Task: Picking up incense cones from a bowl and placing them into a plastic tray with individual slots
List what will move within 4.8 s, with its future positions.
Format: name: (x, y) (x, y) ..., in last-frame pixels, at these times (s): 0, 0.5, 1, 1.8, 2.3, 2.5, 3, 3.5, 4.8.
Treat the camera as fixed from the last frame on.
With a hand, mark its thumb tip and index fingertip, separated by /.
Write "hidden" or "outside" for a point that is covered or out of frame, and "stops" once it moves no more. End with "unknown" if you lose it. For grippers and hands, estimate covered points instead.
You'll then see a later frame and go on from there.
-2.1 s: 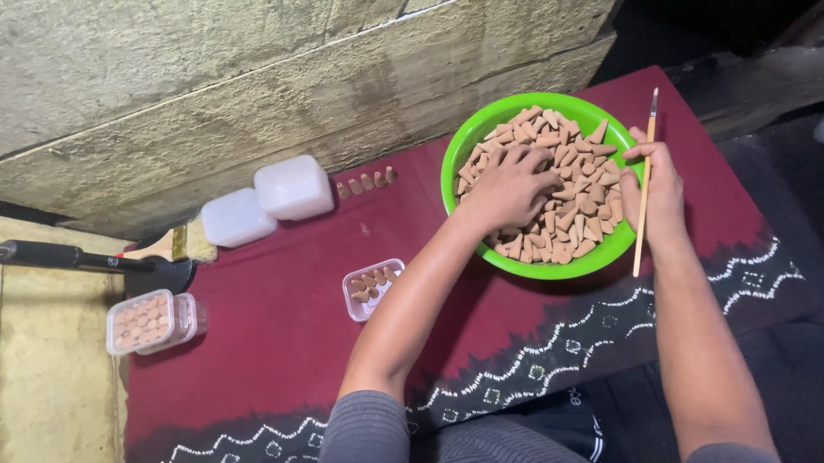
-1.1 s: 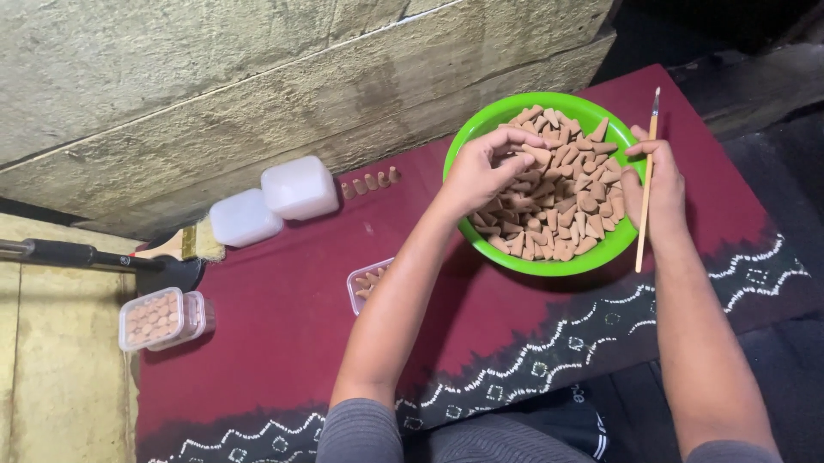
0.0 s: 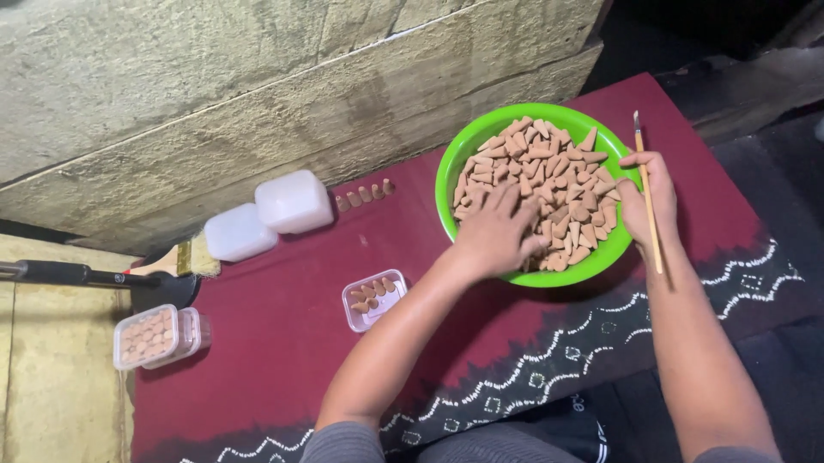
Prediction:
thin wooden paintbrush: (648, 192) (651, 199) (638, 203) (638, 205) (641, 205) (646, 189) (646, 236) (470, 304) (440, 294)
tan incense cone: hidden hidden hidden (471, 155) (473, 161) (455, 168) (355, 230) (343, 237) (346, 240)
left hand: (549, 237)/(538, 196) (562, 273)/(559, 265) (504, 222)/(508, 213) (472, 164)/(476, 154) (470, 168)/(479, 154) (452, 174)/(458, 169) (355, 225)/(353, 221) (342, 242)/(343, 230) (350, 243)/(346, 223)
right hand: (624, 186)/(624, 168) (619, 185)/(624, 173) (611, 195)/(613, 178) (611, 194)/(612, 179) (613, 191)/(616, 180) (616, 180)/(619, 169) (629, 196)/(616, 171) (419, 272)/(413, 268) (392, 271)/(388, 269)

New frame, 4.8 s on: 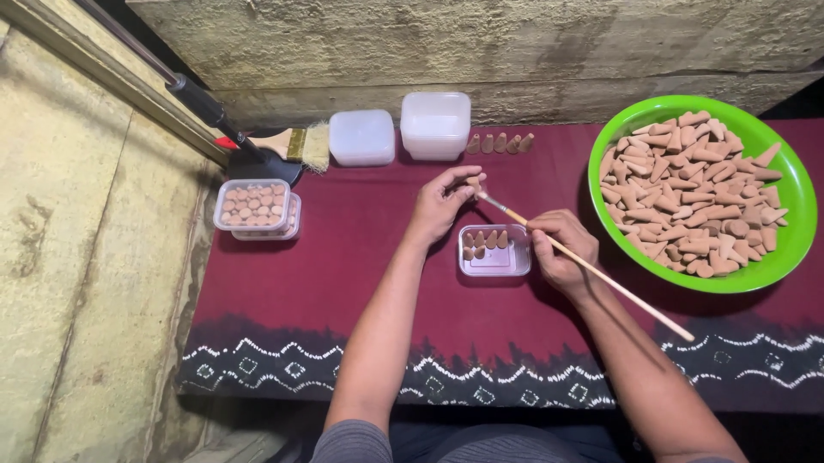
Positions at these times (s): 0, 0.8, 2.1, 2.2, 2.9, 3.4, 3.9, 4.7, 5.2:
thin wooden paintbrush: (583, 265) (587, 272) (588, 279) (583, 276) (580, 280) (581, 279) (581, 285) (577, 281) (574, 279)
right hand: (536, 227)/(529, 223) (531, 233)/(525, 232) (536, 237)/(530, 235) (538, 236)/(531, 230) (532, 239)/(525, 233) stops

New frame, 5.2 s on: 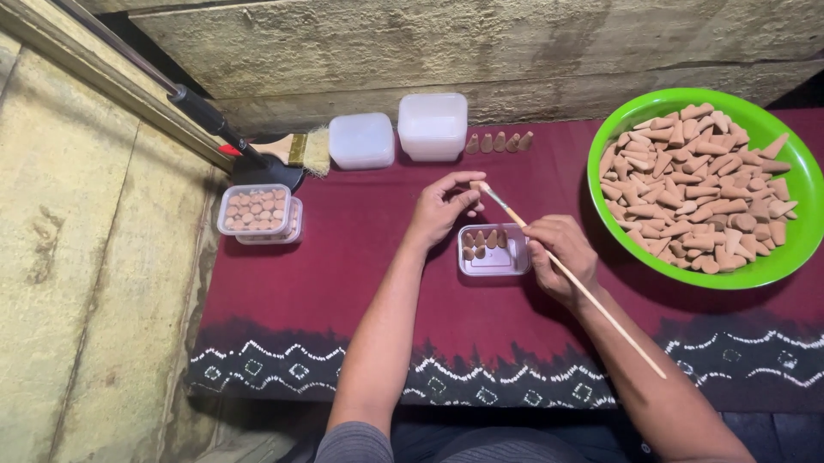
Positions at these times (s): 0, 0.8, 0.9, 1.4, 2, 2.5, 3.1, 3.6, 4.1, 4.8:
thin wooden paintbrush: (572, 279) (578, 285) (573, 280) (576, 283) (578, 286) (573, 283) (572, 284) (573, 285) (574, 282) (590, 279)

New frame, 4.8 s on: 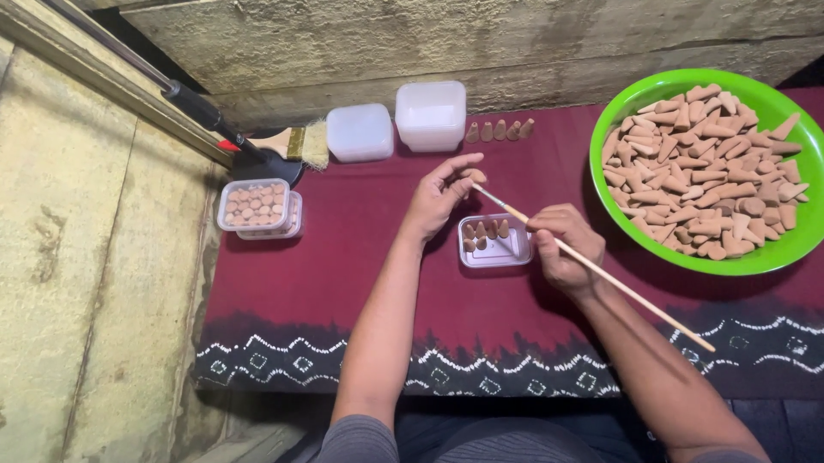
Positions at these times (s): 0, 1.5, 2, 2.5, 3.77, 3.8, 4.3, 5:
thin wooden paintbrush: (592, 266) (623, 242) (605, 262) (606, 262) (604, 264) (606, 263) (597, 262) (577, 248)
left hand: (473, 179)/(480, 156) (477, 186)/(484, 177) (474, 182)/(483, 174) (474, 180)/(480, 171) (477, 184)/(485, 173) (477, 185)/(485, 174) (478, 183)/(486, 169) (476, 182)/(476, 162)
right hand: (540, 229)/(530, 224) (559, 208)/(547, 212) (548, 223)/(543, 220) (551, 220)/(545, 219) (549, 220)/(543, 220) (552, 220)/(545, 219) (550, 220)/(542, 220) (537, 219)/(529, 209)

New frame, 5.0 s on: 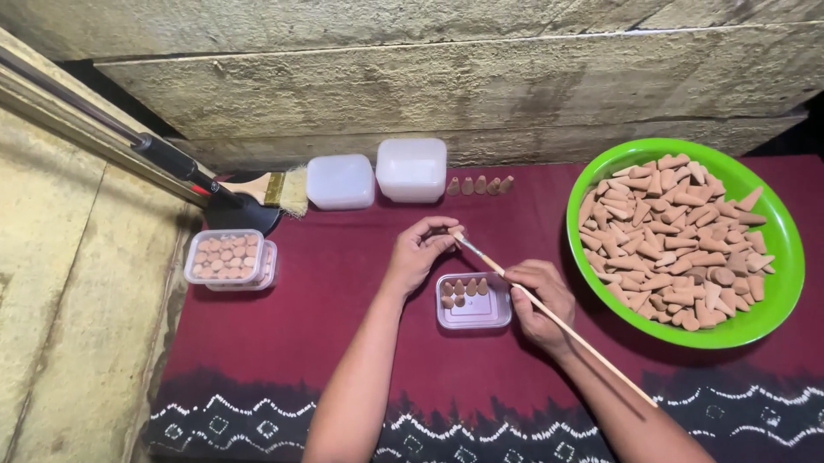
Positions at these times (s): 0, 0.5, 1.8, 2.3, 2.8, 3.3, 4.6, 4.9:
thin wooden paintbrush: (555, 319) (572, 326) (566, 319) (566, 301) (576, 285) stops
tan incense cone: (455, 231) (453, 234) (449, 227) (458, 242) (469, 262) (480, 298) (474, 304) hidden
left hand: (455, 238)/(456, 218) (451, 234)/(453, 218) (448, 237)/(442, 214) (435, 234)/(433, 230) (465, 265)/(472, 251) (479, 292)/(490, 294) (472, 309)/(475, 302) (472, 308)/(471, 300)
right hand: (515, 286)/(507, 275) (526, 288)/(516, 284) (529, 283)/(519, 275) (527, 265)/(517, 260) (537, 255)/(526, 249) stops

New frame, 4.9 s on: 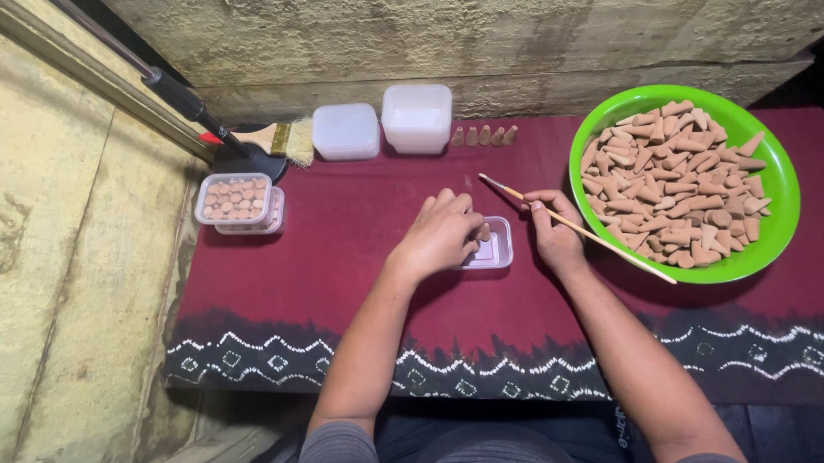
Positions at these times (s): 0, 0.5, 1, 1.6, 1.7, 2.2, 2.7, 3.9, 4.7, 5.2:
thin wooden paintbrush: (577, 229) (572, 232) (664, 276) (777, 197) (774, 197) (778, 199) (778, 199) (772, 204) stops
left hand: (474, 251)/(473, 242) (478, 252)/(475, 237) (498, 219)/(537, 194) (705, 269)/(714, 241) (698, 263)/(710, 237) (743, 166)/(746, 141) (671, 200)/(670, 194) (728, 253)/(712, 203) (704, 183)/(702, 163) (613, 146)/(598, 149)
right hand: (536, 201)/(525, 195) (533, 202)/(524, 197) (613, 230)/(600, 223) (764, 183)/(767, 163) (759, 183)/(760, 165) (780, 189)/(774, 167) (780, 195)/(776, 172) (779, 198)/(767, 175) stops

